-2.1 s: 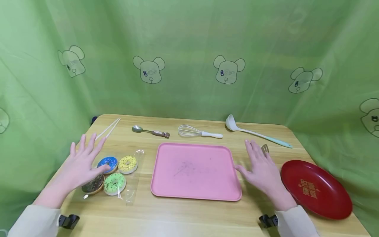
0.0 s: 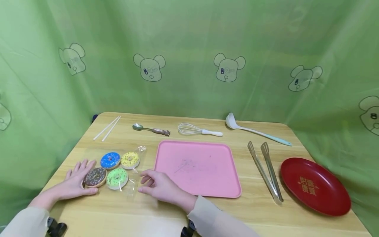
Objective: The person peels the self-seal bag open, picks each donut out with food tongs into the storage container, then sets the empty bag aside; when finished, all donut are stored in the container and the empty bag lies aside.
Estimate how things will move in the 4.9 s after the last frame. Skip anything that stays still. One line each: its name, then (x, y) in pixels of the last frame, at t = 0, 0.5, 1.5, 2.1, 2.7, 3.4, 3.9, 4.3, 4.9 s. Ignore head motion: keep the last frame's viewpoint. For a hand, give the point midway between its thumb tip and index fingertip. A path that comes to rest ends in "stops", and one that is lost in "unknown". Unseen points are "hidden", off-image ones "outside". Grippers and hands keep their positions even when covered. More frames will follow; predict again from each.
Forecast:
right hand: (149, 181) (136, 190) (145, 188) (149, 189) (142, 181) (145, 181) (152, 180) (150, 172) (145, 170)

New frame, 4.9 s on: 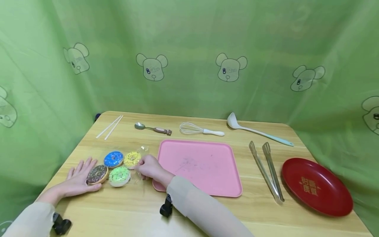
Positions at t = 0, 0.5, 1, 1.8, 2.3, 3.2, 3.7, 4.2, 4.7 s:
right hand: (146, 169) (153, 168) (157, 168) (152, 157) (151, 160) (160, 155) (155, 152) (158, 153) (163, 152)

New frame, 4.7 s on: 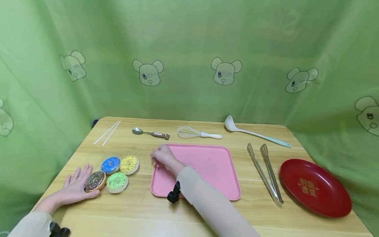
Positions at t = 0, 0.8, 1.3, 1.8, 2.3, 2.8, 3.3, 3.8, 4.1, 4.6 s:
metal food tongs: (266, 173) (266, 173) (266, 173) (266, 173) (266, 173) (266, 173) (266, 173) (265, 171) (263, 171) (259, 164)
right hand: (161, 156) (185, 152) (213, 156) (245, 165) (275, 175) (283, 177) (282, 170) (272, 169) (270, 168) (268, 163)

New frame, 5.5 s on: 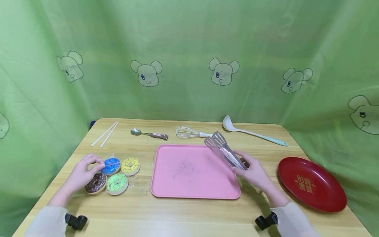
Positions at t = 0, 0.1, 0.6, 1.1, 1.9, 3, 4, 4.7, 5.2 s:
metal food tongs: (234, 160) (230, 161) (211, 167) (188, 173) (170, 175) (161, 172) (183, 173) (221, 177) (240, 177)
yellow frosted donut: (130, 167) (130, 167) (130, 167) (130, 167) (130, 167) (130, 164) (148, 162) (187, 159) (207, 155)
right hand: (241, 160) (237, 161) (220, 168) (197, 173) (180, 176) (170, 172) (190, 172) (229, 175) (246, 174)

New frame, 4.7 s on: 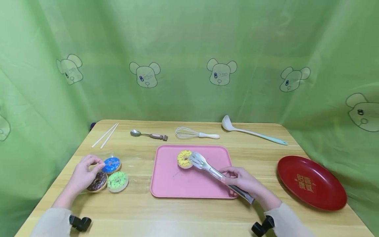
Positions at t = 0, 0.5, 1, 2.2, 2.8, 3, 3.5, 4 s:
metal food tongs: (219, 176) (238, 176) (242, 176) (231, 164) (207, 162) (198, 162) (179, 176) (163, 180)
yellow frosted donut: (186, 159) (206, 155) stops
right hand: (228, 174) (245, 173) (249, 173) (241, 165) (218, 163) (209, 163) (189, 175) (174, 179)

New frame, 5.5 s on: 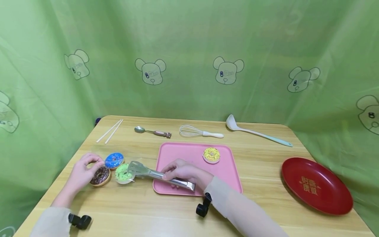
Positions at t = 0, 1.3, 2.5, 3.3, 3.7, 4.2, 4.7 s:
metal food tongs: (161, 176) (221, 178) (250, 191) (243, 178) (227, 172) (195, 170) (165, 178)
green frosted donut: (125, 173) (183, 163) (206, 176) stops
right hand: (172, 176) (230, 177) (259, 187) (253, 176) (236, 172) (203, 170) (176, 177)

